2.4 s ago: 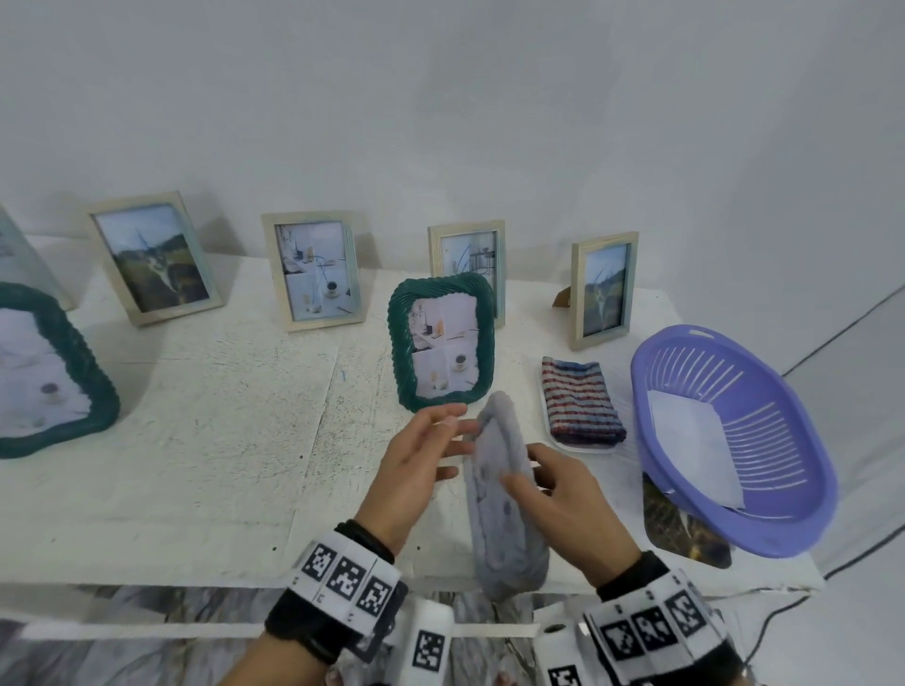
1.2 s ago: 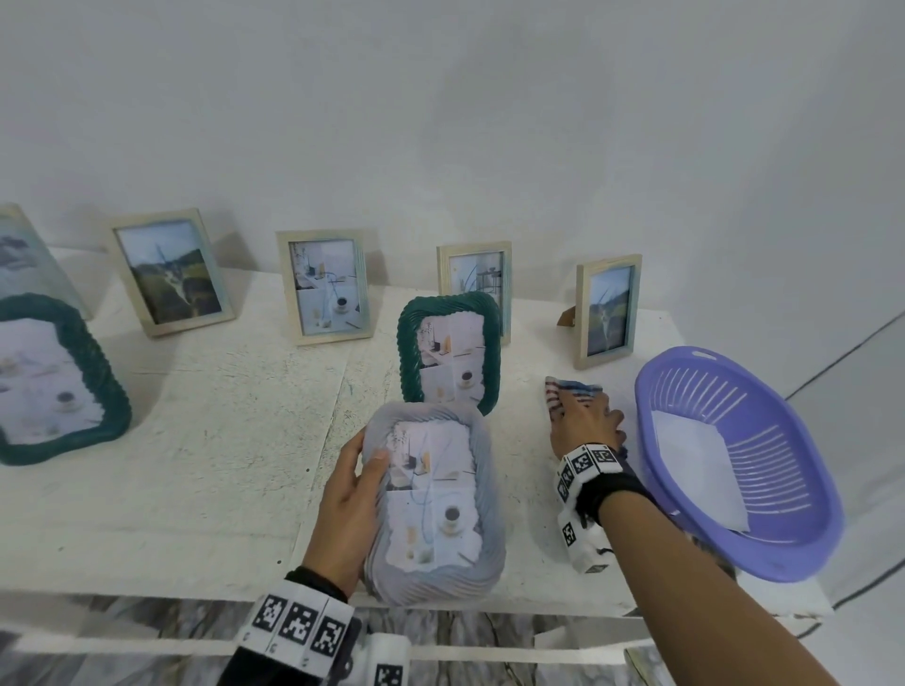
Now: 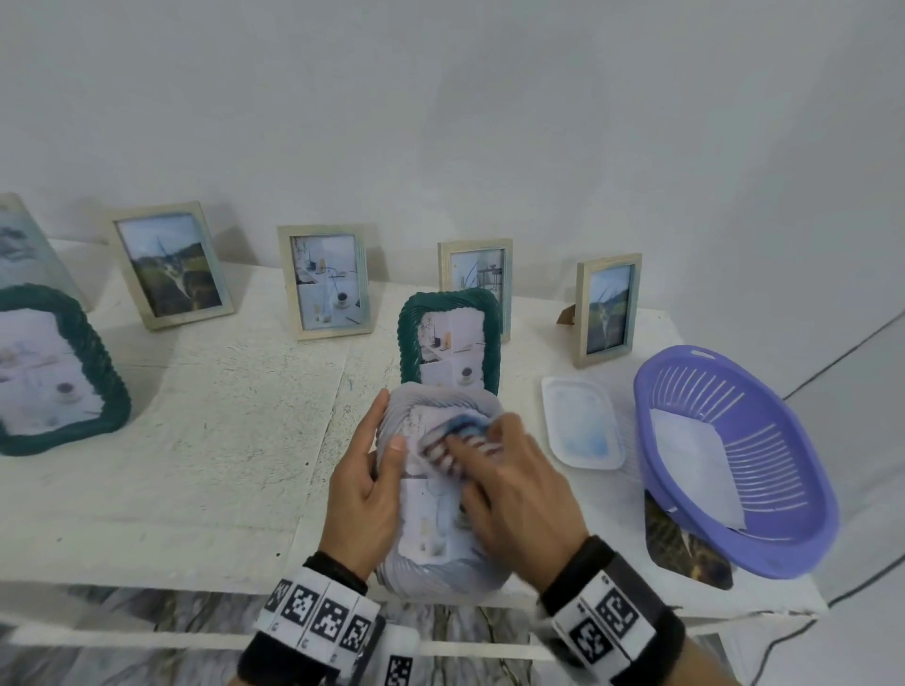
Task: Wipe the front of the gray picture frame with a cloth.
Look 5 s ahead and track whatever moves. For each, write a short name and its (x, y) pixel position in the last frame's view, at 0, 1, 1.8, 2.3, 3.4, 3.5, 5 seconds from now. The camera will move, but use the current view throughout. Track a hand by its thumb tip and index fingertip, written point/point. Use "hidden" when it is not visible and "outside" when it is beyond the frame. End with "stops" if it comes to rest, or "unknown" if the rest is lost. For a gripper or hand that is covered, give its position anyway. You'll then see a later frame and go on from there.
gray picture frame: (436, 491) (440, 469) (441, 462) (437, 459) (436, 466) (438, 466) (423, 482)
striped cloth: (458, 438) (476, 447) (485, 445) (482, 491) (490, 433) (489, 431) (575, 396)
left hand: (399, 439)/(391, 392) (404, 417)/(399, 372) (401, 414)/(392, 370) (396, 411)/(389, 368) (381, 405)/(385, 370) (384, 405)/(389, 371) (365, 422)/(367, 388)
right hand: (466, 481)/(454, 447) (483, 486)/(476, 465) (494, 480)/(491, 471) (489, 518)/(483, 520) (503, 468)/(491, 454) (504, 470)/(492, 449) (542, 421)/(575, 391)

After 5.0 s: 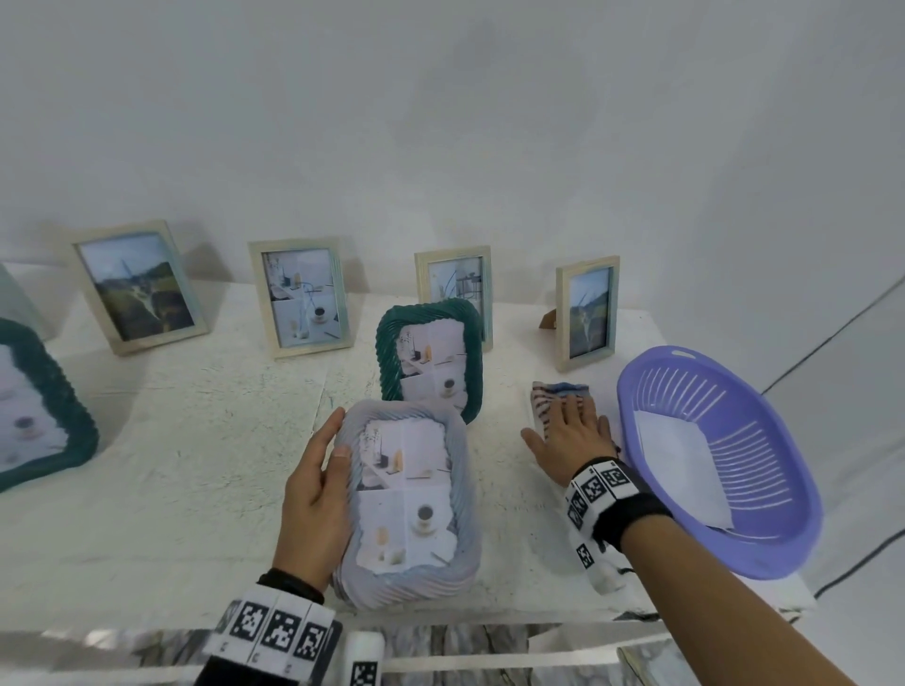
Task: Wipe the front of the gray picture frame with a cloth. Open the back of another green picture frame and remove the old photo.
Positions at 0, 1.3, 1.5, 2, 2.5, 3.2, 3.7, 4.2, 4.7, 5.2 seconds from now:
gray picture frame: (406, 502) (430, 476) (416, 473) (419, 470) (287, 398) (285, 376) (252, 373) (259, 369) stops
striped cloth: (560, 402) (571, 424) stops
green picture frame: (28, 405) (28, 405) (28, 405) (28, 405) (28, 405) (28, 405) (28, 405) (19, 402) (253, 494) (426, 501)
old photo with coffee collage: (21, 407) (21, 407) (21, 407) (21, 407) (21, 407) (21, 407) (21, 407) (14, 404) (246, 491) (418, 486)
left hand: (343, 444)/(345, 407) (440, 418)/(449, 402) (426, 419)/(423, 387) (312, 402)/(361, 408) (170, 317)/(230, 346) (169, 301)/(236, 342) (87, 395)/(110, 392) outside (159, 513)/(121, 470) (457, 566)/(357, 435)
right hand: (527, 429)/(560, 397) (436, 493)/(437, 438) (473, 457)/(460, 444) (468, 399)/(431, 410) (321, 349)/(311, 380) (311, 349)/(306, 344) (202, 351)/(216, 308) (28, 404)/(43, 375) (296, 466)/(291, 482) (464, 483)/(432, 472)

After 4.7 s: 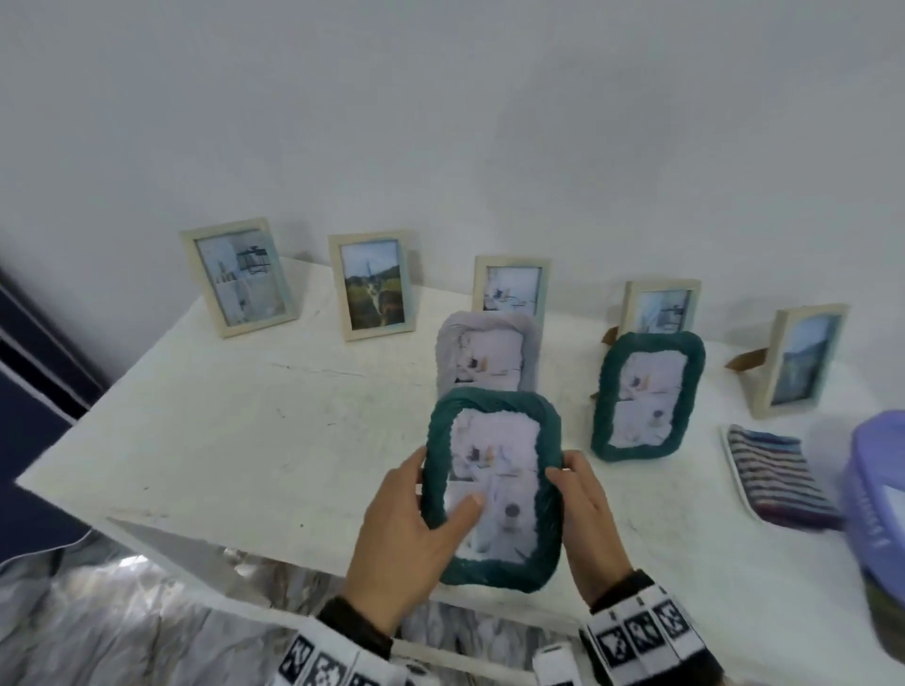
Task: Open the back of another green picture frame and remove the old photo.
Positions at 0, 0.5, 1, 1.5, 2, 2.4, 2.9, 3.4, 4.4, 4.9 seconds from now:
green picture frame: (492, 488) (679, 536) (704, 581) (624, 572) (626, 575) (629, 577) (626, 576) (630, 578) (640, 585) (647, 588)
brown cardboard frame backing: hidden hidden (727, 582) (633, 578) (633, 578) (637, 582) (642, 585) (645, 586) (668, 603) (671, 605)
old photo with coffee collage: (492, 485) (672, 518) hidden hidden hidden hidden hidden hidden hidden hidden
left hand: (487, 495)/(458, 452) (794, 611)/(624, 455) (770, 633)/(668, 511) (579, 544)/(573, 541) (574, 542)/(574, 532) (574, 536)/(569, 533) (587, 492)/(552, 487) (603, 520)/(559, 499) (629, 607)/(569, 509) (602, 625)/(574, 531)
right hand: (549, 472)/(547, 486) (745, 524)/(686, 505) (784, 510)/(715, 512) (697, 557)/(683, 548) (689, 553)/(663, 519) (650, 572)/(650, 527) (648, 576)/(648, 528) (651, 576)/(650, 528) (703, 655)/(665, 621) (672, 636)/(664, 625)

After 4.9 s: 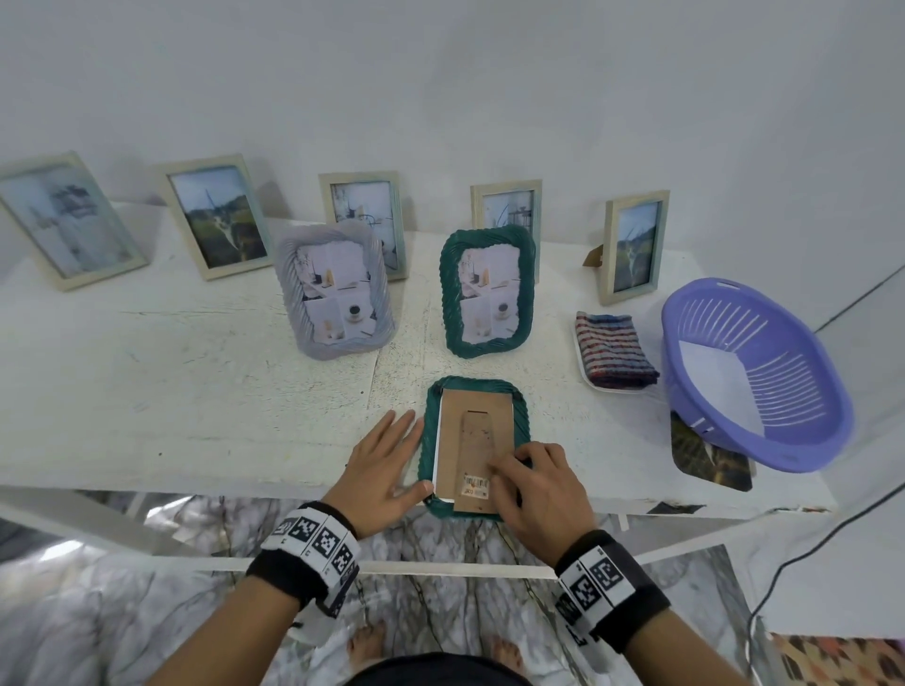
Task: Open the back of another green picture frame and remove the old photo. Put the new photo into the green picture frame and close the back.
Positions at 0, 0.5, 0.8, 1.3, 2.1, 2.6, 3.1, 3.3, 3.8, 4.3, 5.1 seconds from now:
green picture frame: (474, 447) (473, 446) (478, 440) (478, 440) (478, 440) (478, 440) (478, 438) (478, 438) (483, 437) (479, 429) (479, 429)
brown cardboard frame backing: (474, 450) (475, 437) (542, 437) (574, 439) (590, 442) stops
old photo with coffee collage: hidden hidden (478, 444) (478, 444) (478, 424) (476, 426) (482, 393) (535, 389) (636, 453) (696, 473) hidden
left hand: (434, 482)/(422, 417) (427, 482)/(434, 441) (428, 482)/(435, 442) (433, 478)/(435, 438) (432, 477)/(431, 445) (430, 473)/(435, 446) (439, 475)/(439, 444) (439, 476)/(441, 446) (494, 436)/(493, 409) (675, 403)/(693, 377) (667, 407)/(676, 389)
right hand: (495, 481)/(497, 477) (462, 462)/(486, 420) (551, 443)/(552, 423) (555, 460)/(563, 446) (473, 476)/(469, 466) (469, 477)/(471, 478) (507, 435)/(497, 416) (563, 422)/(560, 410) (696, 500)/(683, 492) (706, 539)/(702, 517) (814, 506)/(807, 505)

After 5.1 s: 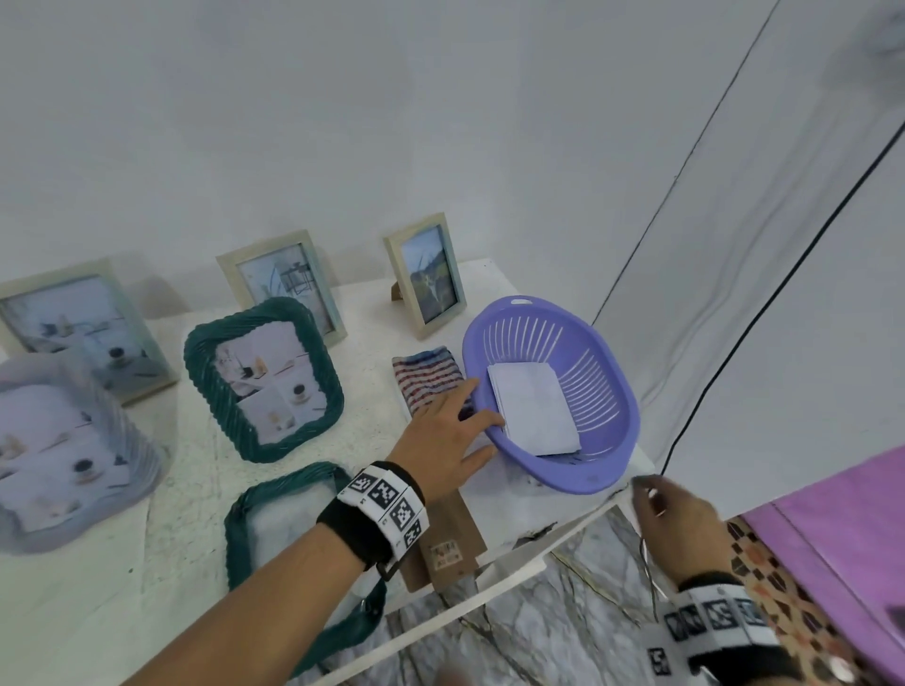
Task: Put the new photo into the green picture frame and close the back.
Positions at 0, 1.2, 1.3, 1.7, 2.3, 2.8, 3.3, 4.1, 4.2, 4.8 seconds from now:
green picture frame: (300, 554) (300, 554) (300, 554) (300, 554) (300, 554) (300, 554) (299, 571) stops
brown cardboard frame backing: (441, 540) (441, 540) (441, 540) (441, 540) (441, 540) (441, 540) (402, 510) (300, 574) (291, 576) (286, 576)
new photo with white back: (534, 407) (522, 329) (498, 317) (267, 479) (225, 619) (206, 647) outside outside outside hidden
left hand: (492, 445)/(497, 420) (470, 400)/(467, 369) (444, 379)/(438, 348) (260, 478)/(268, 464) (259, 572)/(249, 564) (261, 578)/(243, 535) (250, 578)/(240, 543) (248, 589)/(248, 556) stops
right hand: (635, 491)/(631, 488) (530, 289)/(510, 279) (516, 273)/(494, 260) (355, 440)/(358, 415) (334, 541)/(337, 525) (333, 546)/(336, 510) (366, 516)/(383, 496) (279, 575)/(329, 523) (268, 580)/(319, 520) (262, 578)/(317, 515)

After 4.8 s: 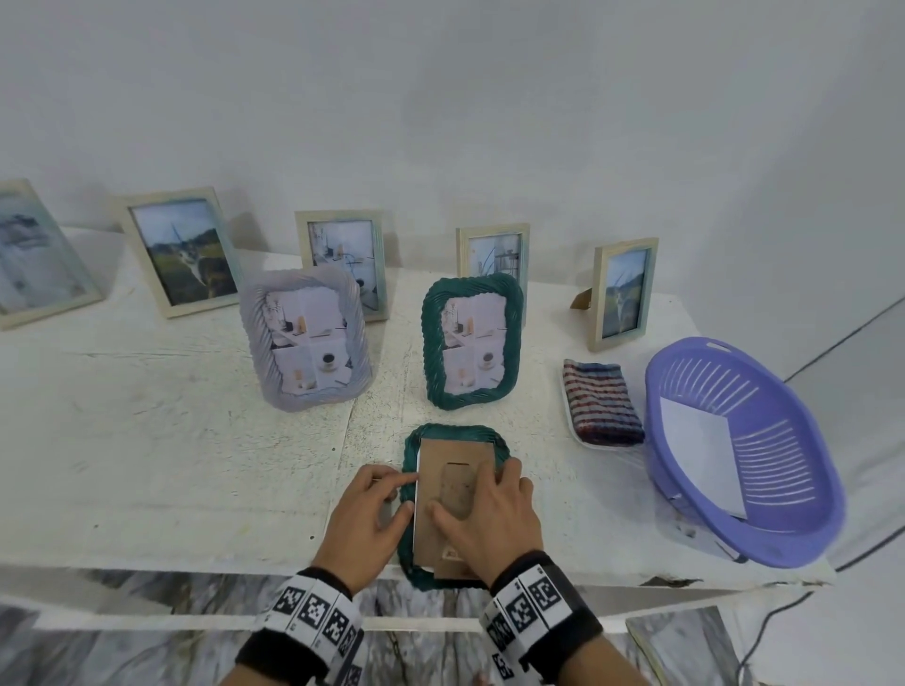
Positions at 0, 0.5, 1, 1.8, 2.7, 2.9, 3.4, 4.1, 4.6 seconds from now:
left hand: (411, 505)/(421, 477) (424, 514)/(427, 480) (455, 559)/(468, 523) (457, 559)/(468, 520) (455, 556)/(468, 521) (429, 530)/(456, 507) (400, 586)/(414, 559) (427, 527)/(435, 502) (456, 509)/(458, 479)
right hand: (431, 498)/(478, 468) (488, 504)/(500, 506) (499, 576)/(512, 575) (499, 577)/(513, 578) (496, 572)/(502, 569) (468, 587)/(477, 571) (461, 594)/(472, 566) (475, 519)/(484, 495) (500, 469)/(499, 443)

